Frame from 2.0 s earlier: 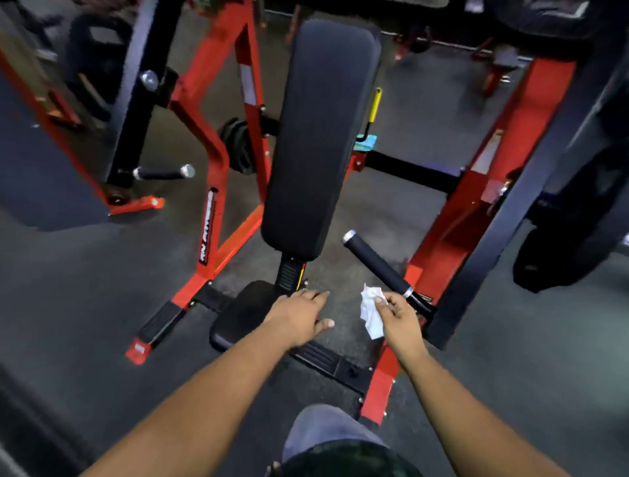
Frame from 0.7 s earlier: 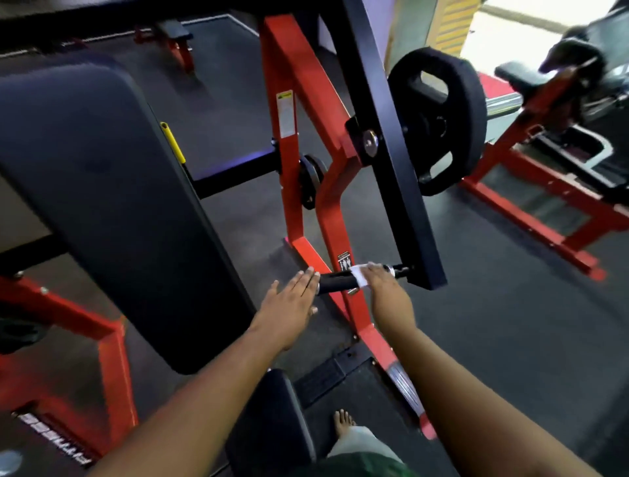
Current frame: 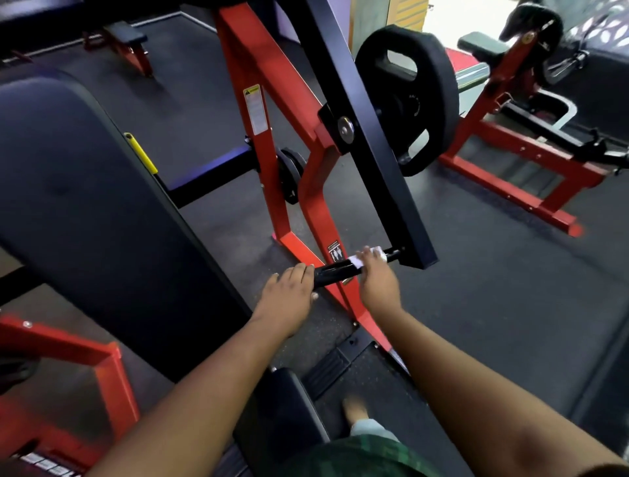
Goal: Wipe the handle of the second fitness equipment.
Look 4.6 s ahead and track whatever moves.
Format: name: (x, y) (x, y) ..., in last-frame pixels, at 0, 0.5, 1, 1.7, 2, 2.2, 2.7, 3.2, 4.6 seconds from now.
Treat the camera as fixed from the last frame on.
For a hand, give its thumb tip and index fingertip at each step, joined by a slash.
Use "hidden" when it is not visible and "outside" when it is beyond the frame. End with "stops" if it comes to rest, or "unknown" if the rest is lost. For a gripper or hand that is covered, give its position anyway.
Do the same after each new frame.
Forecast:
white cleaning wipe: (362, 259) (370, 253) (369, 256) (342, 263) (325, 300) (394, 258) (338, 275) (325, 274) (361, 280)
right hand: (369, 269)/(356, 256) (383, 263)/(369, 253) (382, 272)/(372, 254) (358, 272)/(343, 255) (342, 310)/(326, 289) (401, 274)/(398, 253) (348, 287)/(344, 262) (326, 291)/(316, 271) (379, 266)/(360, 264)

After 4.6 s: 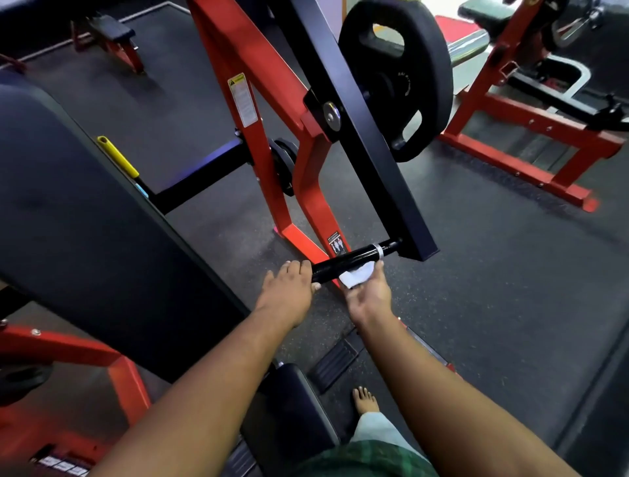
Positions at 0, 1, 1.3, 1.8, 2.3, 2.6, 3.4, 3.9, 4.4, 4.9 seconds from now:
white cleaning wipe: (357, 275) (343, 272) (355, 265) (337, 276) (329, 295) (306, 275) (358, 250) (359, 253) (368, 252) (337, 265)
left hand: (317, 282)/(304, 263) (314, 281)/(303, 265) (315, 281)/(303, 266) (306, 284)/(300, 252) stops
right hand: (375, 260)/(355, 259) (383, 252)/(347, 251) (399, 242)/(366, 247) (372, 245)/(337, 251) (334, 288)/(326, 288) (317, 280)/(302, 264) (376, 252)/(369, 248) (379, 259)/(359, 245) (382, 256)/(368, 243) (359, 272)/(344, 251)

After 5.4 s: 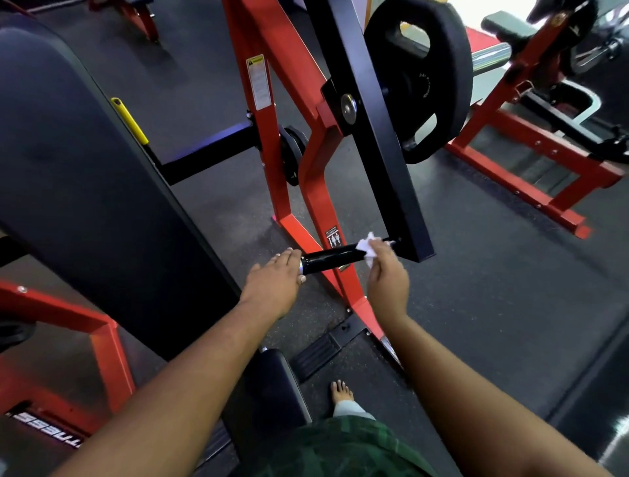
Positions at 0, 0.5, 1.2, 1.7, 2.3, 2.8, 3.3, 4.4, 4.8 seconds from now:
white cleaning wipe: (367, 248) (338, 266) (369, 237) (359, 288) (371, 265) (334, 275) (309, 258) (354, 257) (312, 283)
right hand: (380, 261)/(373, 244) (348, 266)/(339, 248) (375, 251)/(365, 235) (365, 284)/(363, 277) (376, 273)/(380, 259) (349, 283)/(344, 261) (325, 260)/(308, 251) (361, 263)/(356, 245) (323, 283)/(316, 269)

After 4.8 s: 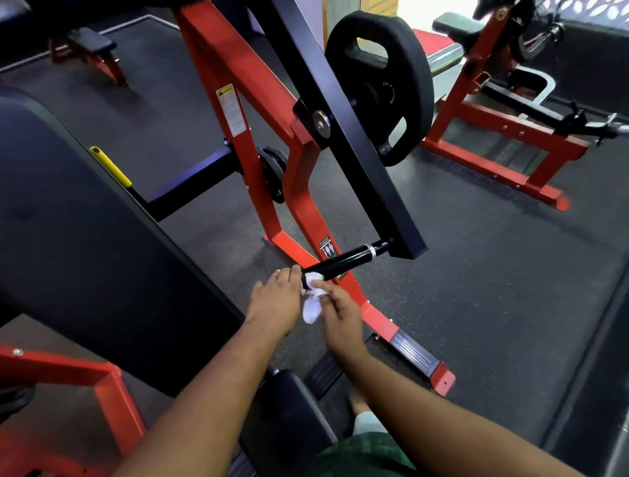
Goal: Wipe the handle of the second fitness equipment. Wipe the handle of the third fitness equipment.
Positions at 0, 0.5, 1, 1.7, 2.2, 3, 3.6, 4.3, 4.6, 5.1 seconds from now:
white cleaning wipe: (313, 297) (320, 288) (311, 293) (317, 268) (310, 260) (256, 403) outside outside outside outside
left hand: (297, 293)/(293, 263) (299, 291)/(295, 266) (299, 289)/(295, 267) (303, 287)/(294, 265) (295, 299)/(283, 265) (236, 408)/(247, 415) outside outside outside outside
right hand: (324, 295)/(315, 283) (318, 289)/(318, 281) (309, 292)/(305, 285) (329, 281)/(311, 267) (317, 276)/(303, 264) (266, 389)/(259, 390) outside outside outside outside

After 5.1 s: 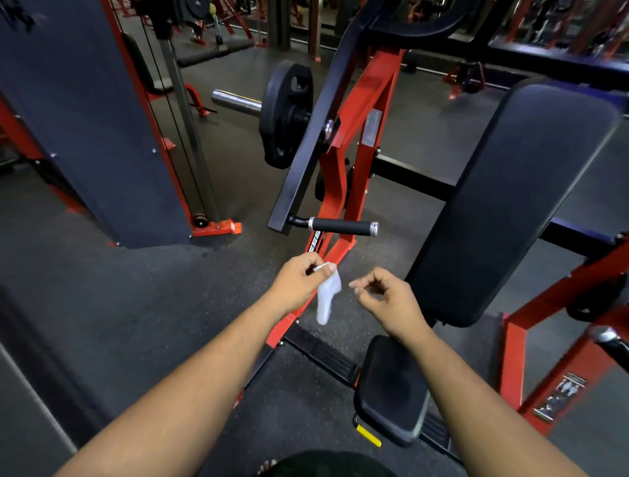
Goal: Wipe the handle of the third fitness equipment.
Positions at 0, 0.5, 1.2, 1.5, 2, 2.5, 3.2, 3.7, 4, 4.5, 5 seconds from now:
white cleaning wipe: (327, 292) (344, 304) (366, 299) (351, 297) (348, 299) (352, 290) (301, 282) (285, 273) (287, 244) (307, 230) (348, 211)
left hand: (333, 265)/(320, 278) (346, 285)/(321, 285) (345, 290)/(343, 295) (323, 268)/(331, 270) (322, 277)/(322, 251) (326, 276)/(325, 274) (299, 237)/(298, 222) (277, 264)/(281, 257) (272, 228)/(284, 221) (302, 225)/(300, 233) (307, 205)/(314, 194)
right hand: (356, 292)/(357, 288) (347, 295)/(352, 298) (381, 275)/(386, 282) (373, 300)/(382, 282) (386, 297)/(383, 288) (386, 298)/(389, 299) (311, 282)/(311, 287) (297, 267)/(291, 258) (310, 244)/(295, 237) (318, 224)/(310, 229) (352, 218)/(351, 207)

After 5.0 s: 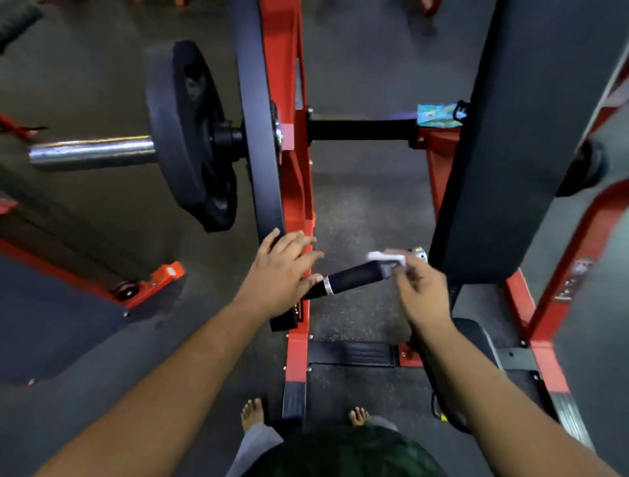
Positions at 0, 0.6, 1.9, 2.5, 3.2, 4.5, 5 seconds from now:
white cleaning wipe: (386, 260) (332, 285) (378, 266) (378, 267) (407, 259) (370, 266) (411, 279)
left hand: (318, 277)/(318, 253) (303, 272)/(318, 241) (305, 270)/(317, 240) (304, 269)/(315, 241) stops
right hand: (397, 267)/(388, 252) (331, 304)/(327, 281) (384, 294)/(381, 261) (386, 293)/(381, 260) (409, 284)/(410, 252) (379, 291)/(369, 259) (412, 284)/(414, 268)

